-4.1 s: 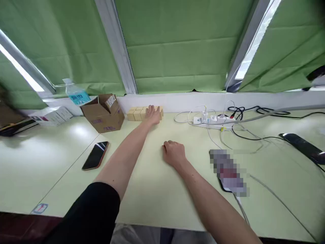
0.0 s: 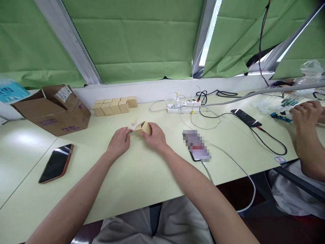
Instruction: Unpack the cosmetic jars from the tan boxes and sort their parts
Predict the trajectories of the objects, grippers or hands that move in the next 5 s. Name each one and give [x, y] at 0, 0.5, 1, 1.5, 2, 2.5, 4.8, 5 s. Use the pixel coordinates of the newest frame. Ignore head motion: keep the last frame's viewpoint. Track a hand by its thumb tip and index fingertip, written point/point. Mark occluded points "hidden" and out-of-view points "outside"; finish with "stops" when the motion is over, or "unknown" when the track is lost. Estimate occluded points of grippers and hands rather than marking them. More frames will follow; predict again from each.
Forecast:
small tan cardboard box: [144, 129] [144, 129] [143, 128] [141, 130] [143, 130] [138, 133] [153, 120] [149, 116]
left hand: [129, 136]/[133, 132] [128, 132]/[129, 120] [129, 130]/[131, 124] [123, 130]/[132, 128] [133, 131]/[134, 128] [133, 132]/[135, 133] [136, 127]/[138, 123] [136, 126]/[134, 117]
right hand: [142, 133]/[146, 125] [142, 133]/[145, 125] [141, 134]/[143, 125] [140, 135]/[141, 126] [143, 134]/[142, 124] [141, 137]/[136, 127] [153, 118]/[153, 119] [153, 116]/[151, 118]

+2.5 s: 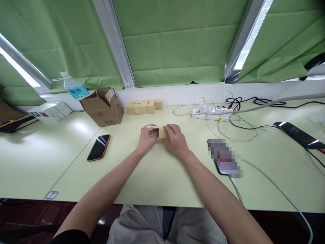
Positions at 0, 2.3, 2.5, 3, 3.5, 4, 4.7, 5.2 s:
small tan cardboard box: [162, 133] [178, 122] [175, 118] [169, 117] [170, 119] stops
left hand: [158, 132]/[159, 133] [166, 127]/[168, 124] [162, 126]/[161, 118] [167, 127]/[164, 118] [166, 127]/[164, 120] [164, 129]/[162, 120] [166, 130]/[162, 121] [160, 129]/[163, 126]
right hand: [164, 137]/[161, 128] [179, 121]/[178, 121] [180, 119]/[176, 120] [172, 122]/[172, 120] [171, 122]/[173, 117] [169, 124]/[170, 120] [176, 118]/[171, 120] [173, 119]/[169, 119]

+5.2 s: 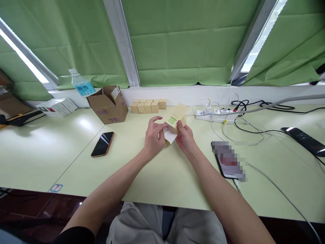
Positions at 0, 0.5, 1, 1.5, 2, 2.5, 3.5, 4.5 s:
small tan cardboard box: [174, 120] [172, 122] [170, 125] [169, 126] [137, 118] [134, 122] stops
green cosmetic jar piece: [167, 139] [167, 139] [167, 139] [167, 139] [167, 139] [167, 139] [167, 139] [167, 131]
left hand: [164, 128]/[168, 126] [170, 130]/[166, 133] [168, 126]/[163, 130] [167, 127]/[162, 131] [137, 116]/[134, 120] [130, 121]/[129, 117] [137, 131]/[138, 125] [168, 128]/[170, 128]
right hand: [178, 119]/[173, 119] [172, 124]/[173, 122] [170, 127]/[171, 125] [175, 122]/[174, 126] [175, 124]/[175, 127] [177, 130]/[176, 130] [168, 144]/[168, 135] [165, 137]/[167, 129]

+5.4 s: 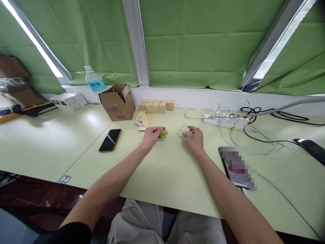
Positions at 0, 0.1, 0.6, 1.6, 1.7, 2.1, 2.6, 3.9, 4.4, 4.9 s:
green cosmetic jar piece: [163, 134] [163, 133] [162, 133] [172, 134] [172, 134] [170, 135] [171, 137] [167, 130] [171, 134] [172, 134]
clear plastic jar piece: [185, 131] [187, 130] [196, 129] stops
white inner jar cup: hidden hidden hidden [175, 135] [175, 135] [174, 137] [174, 136] [184, 125] hidden hidden
left hand: [166, 126]/[165, 129] [165, 126]/[165, 129] [164, 125]/[163, 129] [173, 132]/[176, 127] [175, 134]/[177, 128] [174, 135]/[176, 133] [173, 133]/[174, 138] [169, 133]/[168, 125] [172, 139]/[175, 129] [171, 133]/[173, 135]
right hand: [183, 133]/[187, 128] [186, 132]/[189, 127] [197, 132]/[199, 125] [174, 138]/[172, 130] [174, 138]/[172, 130] [173, 139]/[170, 131] [174, 137]/[170, 134] [186, 126]/[182, 123] [177, 132]/[172, 134] [175, 134]/[172, 134]

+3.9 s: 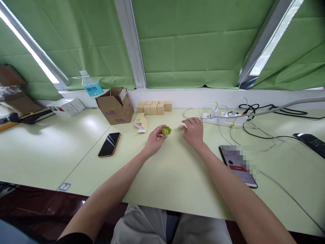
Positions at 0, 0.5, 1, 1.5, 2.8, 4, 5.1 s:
green cosmetic jar piece: [166, 131] [171, 136] [171, 135] [170, 137] [172, 136] [176, 137] [176, 137]
tiny yellow spatula: hidden hidden hidden hidden hidden [169, 133] [177, 127]
left hand: [169, 134]/[167, 126] [172, 140]/[174, 130] [170, 134]/[172, 136] [170, 136]/[171, 138] [173, 138]/[171, 138] [166, 131]/[167, 132] [172, 135]/[170, 138]
right hand: [185, 127]/[181, 123] [176, 133]/[171, 135] [174, 135]/[171, 136] [173, 136]/[170, 137] [167, 140]/[170, 130] [174, 140]/[174, 133] [173, 141]/[176, 133]

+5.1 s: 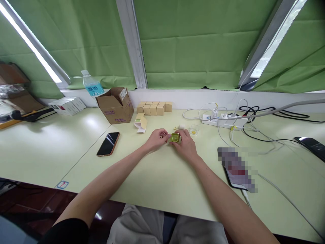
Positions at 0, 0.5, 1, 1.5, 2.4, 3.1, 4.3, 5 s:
green cosmetic jar piece: [175, 138] [156, 124] [154, 126] stops
small tan cardboard box: [160, 110] [160, 110] [160, 110] [160, 110] [169, 116] [170, 139] [174, 137] [171, 138]
left hand: [171, 136]/[169, 139] [157, 124]/[153, 126] [156, 126]/[150, 125] [158, 116]/[159, 106] [167, 121]/[170, 113] [166, 141]/[168, 133] [165, 136]/[166, 136] [165, 135]/[163, 136]
right hand: [172, 141]/[175, 134] [172, 143]/[173, 138] [172, 144]/[172, 141] [171, 144]/[172, 140] [176, 137]/[179, 128] [171, 143]/[168, 135] [171, 141]/[174, 131] [171, 140]/[171, 131]

